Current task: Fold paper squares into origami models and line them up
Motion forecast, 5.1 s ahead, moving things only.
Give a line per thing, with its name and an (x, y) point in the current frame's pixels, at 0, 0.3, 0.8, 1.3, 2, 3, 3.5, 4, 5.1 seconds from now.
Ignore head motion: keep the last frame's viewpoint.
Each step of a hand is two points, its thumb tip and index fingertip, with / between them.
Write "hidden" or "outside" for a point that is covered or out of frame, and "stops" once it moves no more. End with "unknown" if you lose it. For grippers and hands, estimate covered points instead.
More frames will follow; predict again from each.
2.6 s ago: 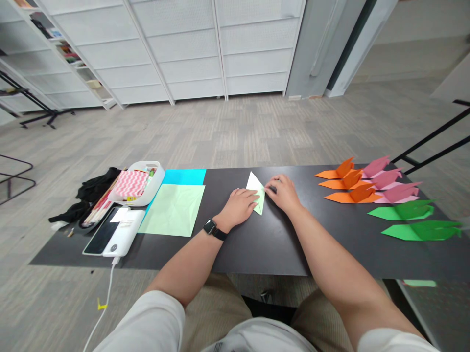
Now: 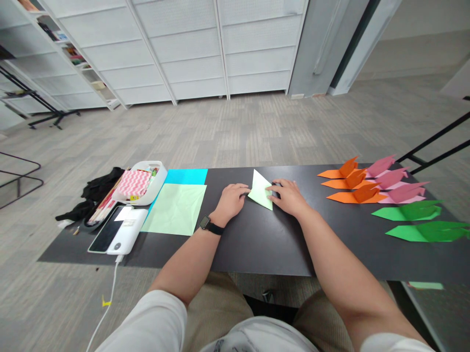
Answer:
light green folded origami paper: (261, 191) (261, 192) (258, 196) (257, 199) (259, 197) (258, 196) (258, 197) (258, 196) (258, 201)
left hand: (243, 196)/(252, 193) (249, 197)/(253, 192) (250, 198)/(251, 197) (249, 199)/(248, 197) (250, 197)/(249, 196) (254, 212)/(252, 196) (254, 215)/(253, 196) (257, 209)/(252, 197) (252, 199)/(255, 194)
right hand: (270, 197)/(265, 191) (270, 198)/(264, 192) (266, 204)/(262, 198) (264, 205)/(261, 204) (265, 204)/(255, 200) (266, 203)/(255, 198) (263, 205)/(256, 198) (262, 205)/(256, 198) (265, 198)/(261, 192)

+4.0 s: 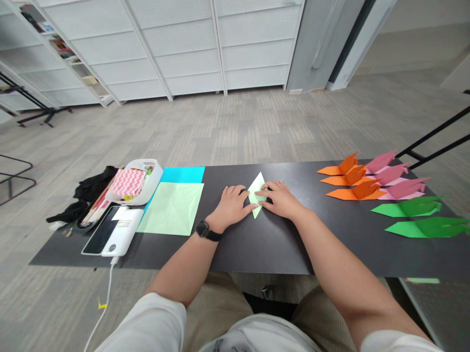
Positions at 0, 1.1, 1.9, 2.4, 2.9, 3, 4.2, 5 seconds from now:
left hand: (255, 208)/(251, 195) (251, 198)/(253, 192) (250, 198)/(256, 187) (251, 196)/(253, 198) (249, 199)/(254, 200) (253, 200)/(256, 198) (252, 200)/(253, 200) (251, 198)/(249, 199)

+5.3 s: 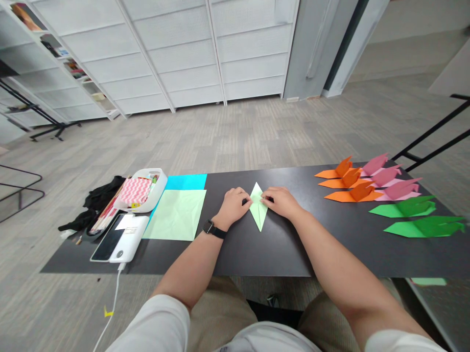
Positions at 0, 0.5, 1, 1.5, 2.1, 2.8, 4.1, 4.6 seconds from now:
left hand: (251, 201)/(250, 203) (257, 208)/(256, 200) (257, 204)/(256, 200) (256, 201)/(252, 204) (251, 205)/(257, 201) (254, 210)/(253, 208) (250, 196)/(249, 191) (246, 197)/(246, 194)
right hand: (263, 201)/(262, 201) (263, 198)/(258, 192) (268, 190)/(268, 204) (267, 203)/(263, 200) (267, 197)/(265, 195) (268, 198)/(265, 195) (267, 194)/(261, 195) (263, 198)/(260, 197)

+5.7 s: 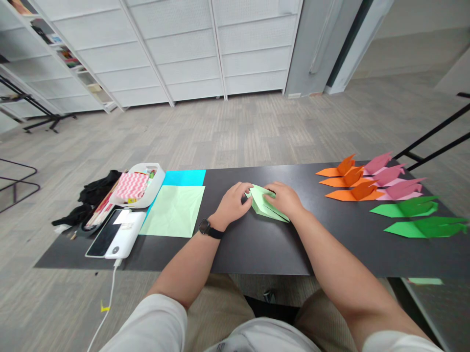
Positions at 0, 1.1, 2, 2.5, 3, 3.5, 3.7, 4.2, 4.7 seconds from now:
light green folded origami paper: (264, 202) (257, 191) (258, 190) (259, 189) (259, 190) (257, 188) (258, 188) (260, 189) (262, 188)
left hand: (249, 198)/(253, 190) (244, 195)/(244, 193) (262, 213)/(266, 203) (261, 212)/(264, 204) (261, 212)/(263, 204) (260, 210)/(264, 201) (259, 210)/(264, 200) (247, 198)/(249, 196) (244, 199)/(246, 200)
right hand: (266, 195)/(263, 193) (267, 193)/(269, 175) (265, 194)/(278, 168) (270, 191)/(289, 169) (285, 186)/(303, 170) (267, 190)/(261, 191) (265, 197)/(259, 197) (265, 198)/(262, 199) (270, 195)/(268, 196)

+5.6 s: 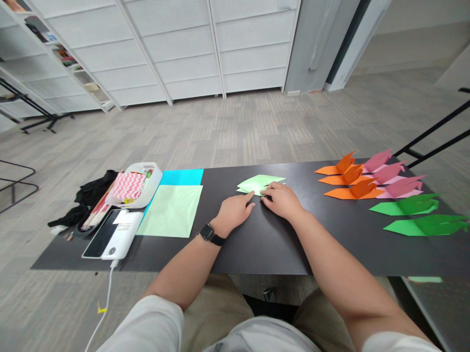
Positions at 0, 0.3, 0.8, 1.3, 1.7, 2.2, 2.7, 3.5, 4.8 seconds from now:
light green folded origami paper: (260, 184) (259, 185) (259, 184) (254, 198) (255, 197) (257, 199) (259, 198) (256, 191) (257, 191)
left hand: (253, 205)/(254, 192) (249, 202)/(249, 193) (239, 198)/(238, 193) (235, 190)/(237, 190) (244, 198)/(245, 199) (248, 199)/(250, 201) (252, 206)/(255, 204) (256, 208)/(260, 197) (256, 210)/(259, 200)
right hand: (263, 198)/(260, 195) (264, 196)/(261, 196) (264, 196)/(260, 195) (261, 199)/(262, 202) (262, 197)/(258, 195) (263, 194)/(257, 195) (263, 192)/(258, 189) (261, 193)/(264, 176) (279, 186)/(285, 174)

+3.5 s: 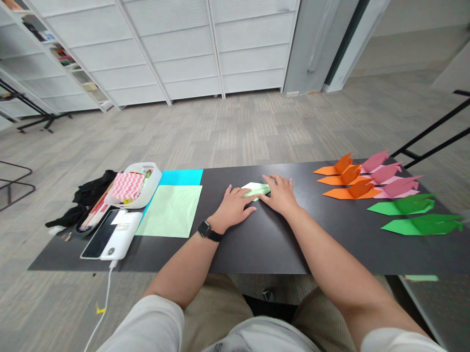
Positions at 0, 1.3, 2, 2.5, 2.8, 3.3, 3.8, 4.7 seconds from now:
left hand: (255, 209)/(259, 197) (256, 210)/(258, 200) (258, 213)/(261, 198) (257, 208)/(259, 205) (252, 207)/(255, 203) (242, 204)/(242, 198) (236, 191)/(234, 198) (253, 202)/(255, 202)
right hand: (260, 193)/(264, 177) (278, 186)/(284, 174) (270, 190)/(263, 186) (263, 195)/(260, 191) (262, 197)/(260, 191) (262, 197)/(261, 191) (261, 197)/(260, 191) (266, 195)/(259, 193)

